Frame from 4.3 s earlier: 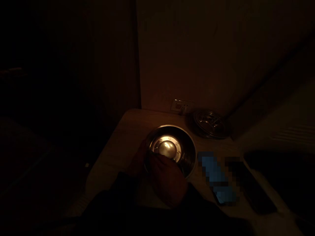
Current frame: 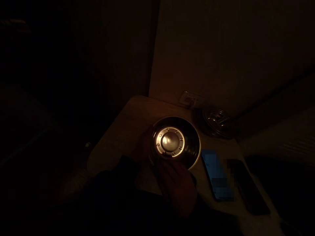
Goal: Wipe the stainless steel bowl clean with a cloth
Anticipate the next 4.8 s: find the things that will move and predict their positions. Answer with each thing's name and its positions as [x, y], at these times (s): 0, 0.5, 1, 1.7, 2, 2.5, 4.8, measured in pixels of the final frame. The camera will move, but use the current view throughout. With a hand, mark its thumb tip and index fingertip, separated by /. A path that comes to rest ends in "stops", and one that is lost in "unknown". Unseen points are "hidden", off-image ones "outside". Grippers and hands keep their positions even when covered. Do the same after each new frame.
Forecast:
dark cloth: [162, 167] [174, 169] [171, 165] [175, 165] [170, 157] [165, 164] [167, 158]
right hand: [162, 172]/[157, 164] [173, 178]/[167, 169] [166, 175]/[164, 167] [171, 177]/[168, 167] [162, 173]/[159, 158] [163, 183]/[160, 162] [163, 169]/[160, 156]

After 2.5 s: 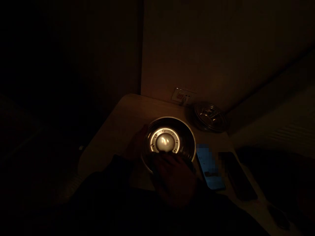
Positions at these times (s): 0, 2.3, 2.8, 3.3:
dark cloth: [157, 160] [159, 154] [157, 153] [161, 149]
left hand: [150, 124]/[157, 128] [142, 122]/[154, 128] [143, 121]/[154, 128] unknown
right hand: [156, 179]/[152, 159] [155, 165]/[152, 153] [153, 163]/[150, 150] [157, 160]/[153, 146]

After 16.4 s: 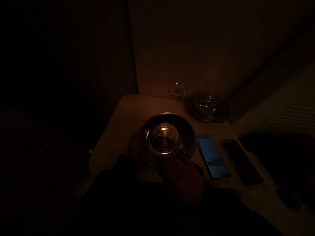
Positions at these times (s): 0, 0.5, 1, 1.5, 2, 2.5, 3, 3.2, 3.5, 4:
stainless steel bowl: [168, 141] [169, 141] [168, 138] [168, 139] [167, 137] [166, 135] [166, 135] stops
dark cloth: [166, 163] [158, 157] [156, 148] [165, 159] [155, 154] [157, 157] [165, 159] [161, 159] [163, 159] [156, 158]
right hand: [163, 172]/[157, 163] [154, 171]/[153, 156] [146, 166]/[146, 149] [165, 164]/[159, 159] [154, 157]/[150, 151] [155, 164]/[150, 156] [161, 165]/[155, 160] [158, 166]/[152, 161] [162, 165]/[156, 163] [152, 165]/[146, 161]

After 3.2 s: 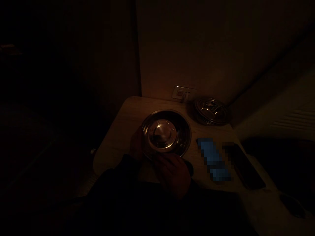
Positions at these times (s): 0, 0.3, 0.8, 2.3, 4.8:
dark cloth: [163, 161] [165, 161] [158, 159] [174, 160] [185, 158]
right hand: [160, 167]/[154, 162] [164, 167]/[158, 164] [154, 166]/[149, 162] [165, 167]/[160, 165] [182, 167]/[174, 161]

